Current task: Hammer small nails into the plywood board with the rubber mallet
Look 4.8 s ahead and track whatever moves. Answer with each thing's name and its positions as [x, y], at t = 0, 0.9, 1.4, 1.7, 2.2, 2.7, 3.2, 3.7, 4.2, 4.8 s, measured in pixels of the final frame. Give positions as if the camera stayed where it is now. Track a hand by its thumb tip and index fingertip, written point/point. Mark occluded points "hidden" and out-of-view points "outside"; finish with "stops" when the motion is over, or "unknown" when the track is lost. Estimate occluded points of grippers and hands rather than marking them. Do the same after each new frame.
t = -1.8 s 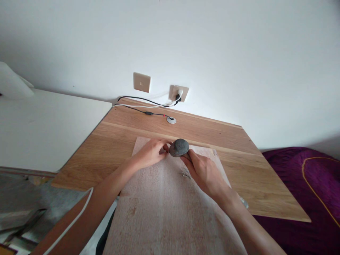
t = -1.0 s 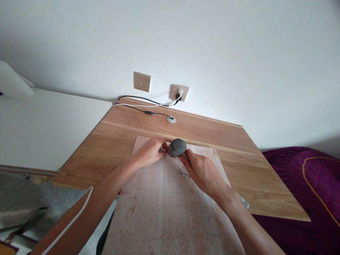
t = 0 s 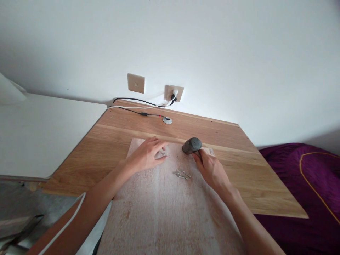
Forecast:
rubber mallet: [193, 147] [194, 146] [194, 146] [193, 146] [193, 146] [182, 152] stops
small nail: [168, 155] [171, 147] [171, 150] [173, 152] [171, 152] stops
left hand: [165, 155]/[170, 148] [169, 149]/[172, 150] [169, 153]/[172, 154] [170, 153]/[173, 156] [170, 154]/[173, 153] [167, 153]/[175, 145] [166, 153]/[176, 146] [165, 154]/[177, 145] [167, 153]/[177, 144] [166, 153]/[177, 143]
right hand: [194, 153]/[194, 156] [195, 153]/[195, 158] [195, 153]/[195, 158] [195, 153]/[196, 158] [194, 153]/[196, 159] [183, 159]/[185, 165] stops

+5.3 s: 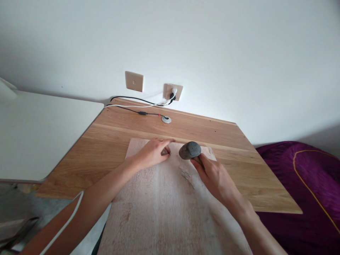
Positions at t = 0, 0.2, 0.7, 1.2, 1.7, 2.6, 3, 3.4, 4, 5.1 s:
rubber mallet: [191, 152] [199, 154] [201, 156] [201, 156] [201, 156] [196, 153] [191, 152] [190, 152] [190, 152] [194, 155]
small nail: hidden hidden [191, 176] [178, 152] stops
left hand: [166, 154]/[176, 143] [170, 155]/[179, 145] [184, 170]/[186, 171] [175, 154]/[177, 155] [175, 153]/[178, 155] [174, 154]/[180, 149] [175, 154]/[182, 148] stops
right hand: [192, 160]/[194, 166] [202, 162]/[203, 168] [202, 164]/[203, 169] [203, 164]/[203, 168] [204, 165]/[203, 168] [199, 162]/[200, 168] [193, 160]/[194, 165] [193, 160]/[195, 166] [192, 160]/[194, 166] [196, 163]/[197, 168]

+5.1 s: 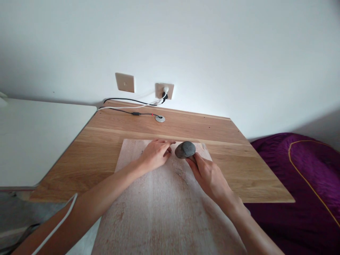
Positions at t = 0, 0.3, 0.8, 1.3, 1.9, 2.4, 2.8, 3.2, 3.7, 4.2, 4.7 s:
rubber mallet: [186, 152] [190, 152] [189, 151] [190, 151] [189, 151] [191, 151] [192, 150] [192, 151] [192, 150] [192, 151] [196, 147]
small nail: hidden hidden hidden hidden hidden [184, 176] [179, 150] stops
left hand: [167, 152]/[175, 144] [168, 151]/[175, 146] [168, 152]/[175, 147] [170, 152]/[175, 149] [175, 155]/[179, 153] [178, 175]/[179, 177] [177, 154]/[182, 155] [174, 152]/[179, 154] [175, 152]/[180, 154] [175, 153]/[181, 149] [175, 153]/[181, 146]
right hand: [188, 159]/[190, 165] [193, 161]/[193, 164] [192, 161]/[192, 163] [193, 161]/[193, 162] [192, 160]/[192, 162] [194, 159]/[192, 162] [195, 158]/[193, 160] [194, 159]/[193, 160] [195, 159]/[194, 162] [195, 158]/[193, 162] [197, 155]/[196, 156]

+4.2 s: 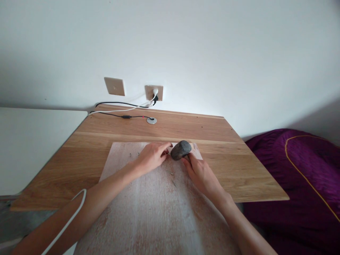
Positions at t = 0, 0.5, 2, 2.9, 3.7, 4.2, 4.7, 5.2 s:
rubber mallet: [182, 152] [184, 148] [179, 150] [200, 155] [200, 155] [200, 155] [189, 149] [186, 149]
left hand: [165, 154]/[171, 150] [165, 155]/[171, 147] [165, 154]/[174, 145] [177, 160]/[180, 161] [174, 154]/[177, 154] [176, 155]/[178, 155] [173, 153]/[178, 147] [173, 154]/[179, 145]
right hand: [184, 159]/[183, 163] [185, 156]/[185, 157] [182, 159]/[184, 163] [202, 164]/[200, 165] [202, 163]/[200, 164] [202, 163]/[200, 165] [191, 157]/[190, 159] [189, 157]/[189, 159]

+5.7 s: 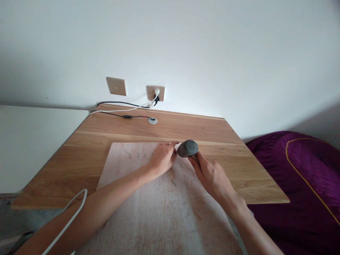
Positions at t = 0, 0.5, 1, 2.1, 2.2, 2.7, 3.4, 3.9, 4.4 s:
rubber mallet: [189, 150] [188, 151] [186, 152] [208, 158] [209, 158] [205, 158] [195, 151] stops
left hand: [172, 154]/[179, 145] [171, 153]/[179, 146] [171, 154]/[179, 144] [182, 152]/[186, 154] [182, 152]/[185, 154] [181, 152]/[185, 155] [182, 154]/[188, 144] stops
right hand: [190, 159]/[191, 162] [190, 159]/[190, 162] [189, 160]/[190, 164] [213, 166]/[211, 171] [213, 167]/[211, 171] [211, 167]/[208, 171] [199, 159]/[199, 161] stops

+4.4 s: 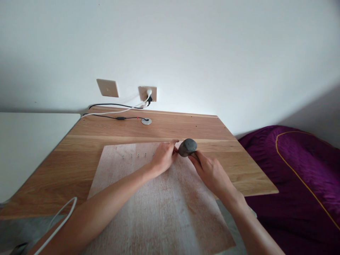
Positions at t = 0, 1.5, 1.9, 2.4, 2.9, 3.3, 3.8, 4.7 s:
rubber mallet: [189, 149] [251, 171] stops
plywood board: [149, 197] [159, 195] [199, 184] [224, 177] [225, 176] [225, 176] [225, 176] [219, 175]
left hand: [175, 154]/[181, 144] [111, 203]/[114, 192] [163, 184]/[166, 174] [177, 160]/[183, 159] [155, 134]/[158, 135] [154, 132]/[158, 137] [156, 133]/[161, 136] [164, 142]/[171, 147]
right hand: [192, 157]/[191, 161] [197, 239]/[197, 213] [251, 213]/[247, 199] [288, 210]/[286, 204] [163, 187]/[160, 173] [166, 190]/[162, 181] [293, 202]/[293, 195] [263, 166]/[260, 169]

